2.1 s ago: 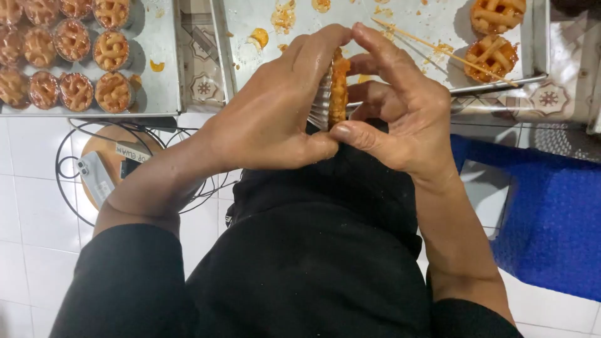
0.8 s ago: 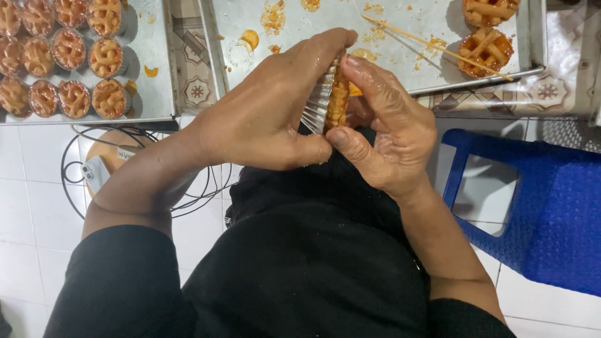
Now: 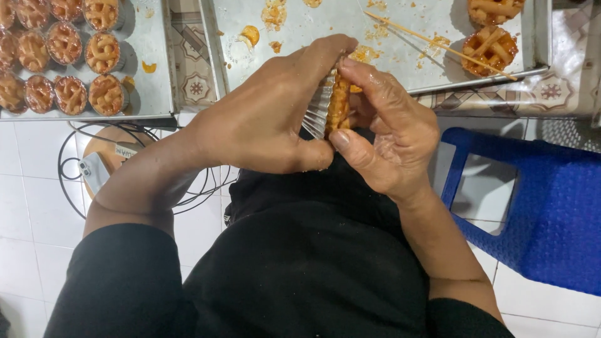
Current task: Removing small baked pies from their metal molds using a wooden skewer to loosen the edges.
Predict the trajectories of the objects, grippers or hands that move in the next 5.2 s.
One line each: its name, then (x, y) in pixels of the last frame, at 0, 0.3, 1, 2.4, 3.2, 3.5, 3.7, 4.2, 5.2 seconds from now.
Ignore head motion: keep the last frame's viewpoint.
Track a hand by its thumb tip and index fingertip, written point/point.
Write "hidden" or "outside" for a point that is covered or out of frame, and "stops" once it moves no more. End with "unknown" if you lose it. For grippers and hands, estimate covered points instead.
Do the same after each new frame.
dark glazed lattice pie: (339, 103) (339, 99) (342, 103) (334, 132) (334, 129) (338, 133) (338, 131) (338, 124) (347, 129)
fluted metal pie mold: (319, 107) (318, 104) (315, 108) (308, 128) (304, 123) (310, 127) (310, 126) (310, 117) (317, 121)
left hand: (323, 148)/(353, 45) (330, 148)/(357, 42) (335, 148)/(350, 50) (324, 169)/(350, 78) (322, 164)/(348, 96) (318, 162)/(357, 95) (320, 162)/(359, 89) (328, 148)/(345, 93) (332, 155)/(356, 87)
right hand: (336, 130)/(349, 68) (329, 132)/(349, 64) (320, 132)/(347, 64) (321, 159)/(322, 83) (320, 161)/(326, 82) (330, 160)/(333, 88) (331, 156)/(331, 83) (323, 160)/(334, 81) (332, 156)/(342, 82)

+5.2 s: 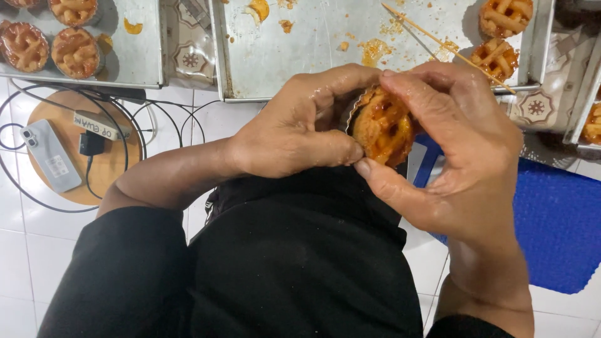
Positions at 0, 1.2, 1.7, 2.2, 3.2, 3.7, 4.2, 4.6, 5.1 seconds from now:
dark glazed lattice pie: (383, 126) (382, 139) (387, 147) (394, 125) (396, 126) (416, 129) (418, 131) (520, 100) outside
fluted metal pie mold: (352, 115) (349, 119) (343, 112) (353, 101) (361, 111) (386, 93) (372, 94) (323, 40) (277, 13)
left hand: (361, 152)/(398, 83) (348, 142)/(385, 97) (351, 119)/(375, 89) (352, 132)/(384, 49) (352, 149)/(404, 66) (370, 110)/(421, 54) (361, 72)/(404, 35) (319, 27)/outside (271, 0)/outside
right hand: (363, 152)/(390, 77) (374, 160)/(385, 96) (376, 178)/(382, 107) (377, 153)/(411, 82) (370, 150)/(407, 92) (379, 156)/(427, 108) (378, 169)/(432, 122) (480, 112)/(559, 76) outside

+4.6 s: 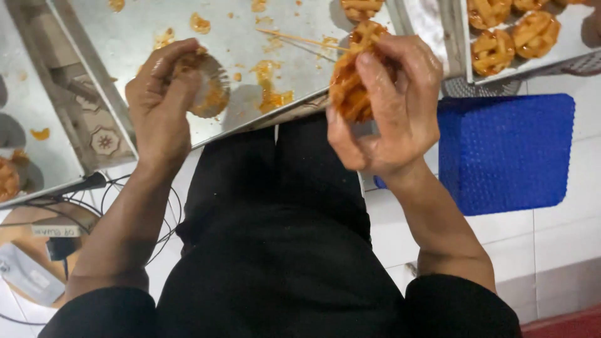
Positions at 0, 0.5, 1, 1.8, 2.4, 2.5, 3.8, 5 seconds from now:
dark glazed lattice pie: (357, 86) (586, 33) (593, 28) (584, 29) (580, 32) (578, 33) (567, 40) (566, 40)
fluted metal pie mold: (202, 84) (164, 71) (156, 78) (151, 79) stops
left hand: (193, 75)/(196, 48) (153, 63)/(148, 38) (140, 63)/(132, 49) (140, 60)/(133, 49) (138, 66)/(134, 50) (140, 66)/(134, 51) (138, 70)/(136, 51) (142, 69)/(139, 52)
right hand: (339, 105)/(366, 60) (569, 20)/outside (586, 17)/outside (566, 26)/(588, 4) (563, 40)/(592, 1) (566, 40)/(587, 10) (600, 18)/outside (600, 26)/(598, 29)

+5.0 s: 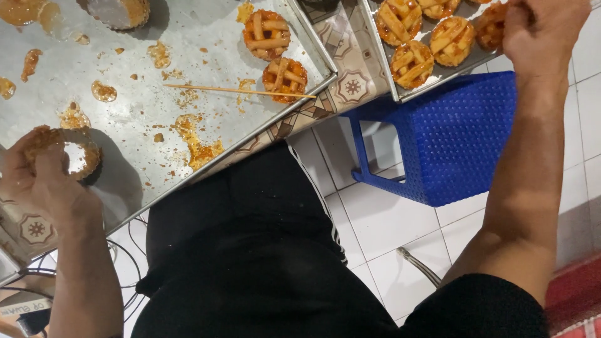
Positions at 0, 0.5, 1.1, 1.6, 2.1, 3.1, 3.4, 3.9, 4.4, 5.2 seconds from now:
fluted metal pie mold: (69, 156) (70, 155) (70, 155) (72, 156) (80, 156) (74, 161) (77, 155) (105, 141) (105, 143) (103, 145)
wooden skewer: (239, 91) (239, 91) (239, 91) (239, 91) (239, 91) (223, 89) (226, 86) (181, 107) stops
golden lattice pie: (267, 35) (267, 35) (267, 35) (267, 35) (267, 35) (267, 35) (267, 35) (267, 35) (265, 16) hidden
left hand: (56, 147)/(46, 131) (57, 148)/(45, 131) (57, 152)/(46, 130) (47, 149)/(46, 133) (54, 149)/(58, 137) (54, 153)/(26, 138) (52, 156)/(30, 143) (78, 148)/(68, 135) (83, 149)/(75, 139) (82, 135)/(75, 130)
right hand: (523, 9)/(521, 13) (538, 8)/outside (521, 34)/(522, 34) (533, 55)/(531, 52) (260, 109)/(258, 104) (241, 93)/(226, 74) (234, 99)/(220, 90) (191, 110)/(183, 96) (253, 51)/(264, 13) unknown

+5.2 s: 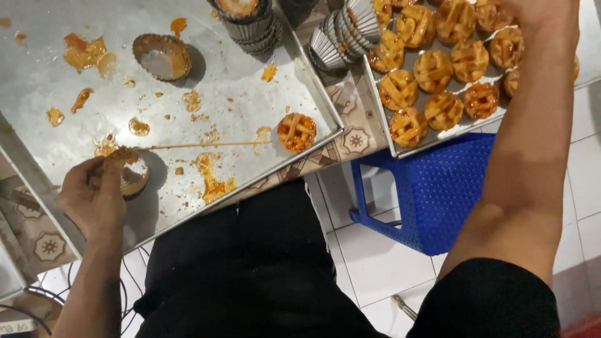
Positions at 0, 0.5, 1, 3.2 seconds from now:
fluted metal pie mold: (125, 173) (122, 176) (121, 180) (176, 150)
left hand: (109, 163)/(103, 158) (108, 168)/(101, 162) (106, 167)/(103, 165) (154, 139)/(155, 133)

